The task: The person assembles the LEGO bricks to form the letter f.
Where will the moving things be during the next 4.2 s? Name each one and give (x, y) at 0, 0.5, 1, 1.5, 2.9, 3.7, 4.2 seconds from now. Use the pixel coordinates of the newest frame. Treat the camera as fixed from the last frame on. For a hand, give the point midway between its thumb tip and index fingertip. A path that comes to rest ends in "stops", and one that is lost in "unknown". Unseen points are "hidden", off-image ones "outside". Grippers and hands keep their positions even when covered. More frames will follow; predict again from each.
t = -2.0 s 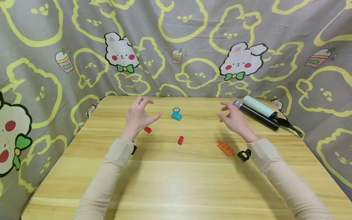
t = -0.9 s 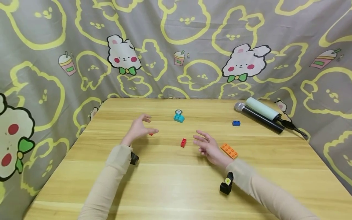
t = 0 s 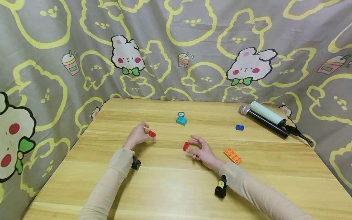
small red brick: (152, 134) (152, 134) (154, 134) (155, 135) (191, 143) (197, 153) (197, 153)
small red brick: (186, 146) (186, 146) (186, 146) (186, 148) (197, 156) stops
left hand: (152, 134) (153, 134) (154, 134) (154, 135) (191, 142) (197, 158) (197, 157)
right hand: (190, 144) (187, 145) (185, 146) (185, 147) (195, 155) stops

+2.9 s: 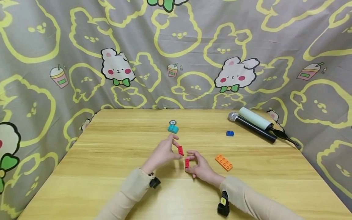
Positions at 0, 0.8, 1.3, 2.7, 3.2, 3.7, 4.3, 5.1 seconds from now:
small red brick: (180, 150) (187, 160) stops
left hand: (181, 149) (188, 165) stops
right hand: (186, 162) (185, 161) (185, 162) (184, 162) (184, 163) (183, 162) (191, 162) (227, 163)

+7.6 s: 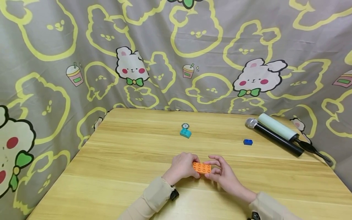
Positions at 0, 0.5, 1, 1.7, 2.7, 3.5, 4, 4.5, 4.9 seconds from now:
small blue brick: (248, 142) (248, 142) (248, 142) (248, 142) (248, 142) (248, 142) (247, 142) (245, 141) (231, 141)
right hand: (208, 166) (208, 166) (208, 168) (208, 169) (252, 142) (252, 144) (251, 142) (251, 142) (236, 140)

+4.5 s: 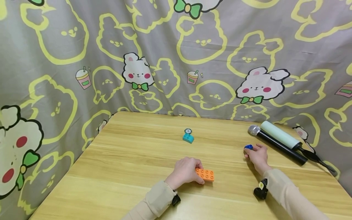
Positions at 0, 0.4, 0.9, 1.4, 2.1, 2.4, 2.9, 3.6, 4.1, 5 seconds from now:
small blue brick: (249, 147) (234, 146) (215, 155) (210, 166) (207, 169) (206, 169) (204, 170) stops
right hand: (254, 148) (239, 146) (220, 152) (210, 167) (207, 170) (206, 171) (204, 172) stops

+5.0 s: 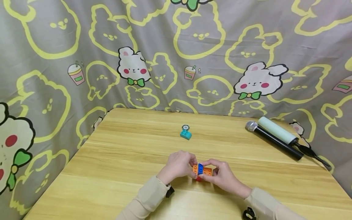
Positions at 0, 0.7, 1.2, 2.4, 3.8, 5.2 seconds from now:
left hand: (197, 175) (197, 175) (197, 174) (196, 165) (191, 133) (187, 136)

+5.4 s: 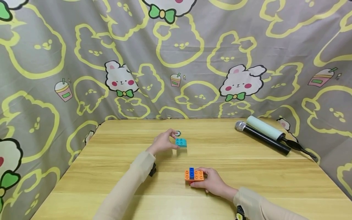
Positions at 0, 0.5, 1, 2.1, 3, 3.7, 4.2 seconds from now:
teal curved brick: (181, 142) (192, 152) (195, 167) (196, 170) (196, 171) (196, 171) (194, 167)
left hand: (179, 142) (190, 153) (193, 170) (194, 173) (192, 177) (189, 178) (188, 175)
right hand: (191, 180) (191, 180) (191, 180) (190, 181) (191, 181) (192, 179) (198, 175)

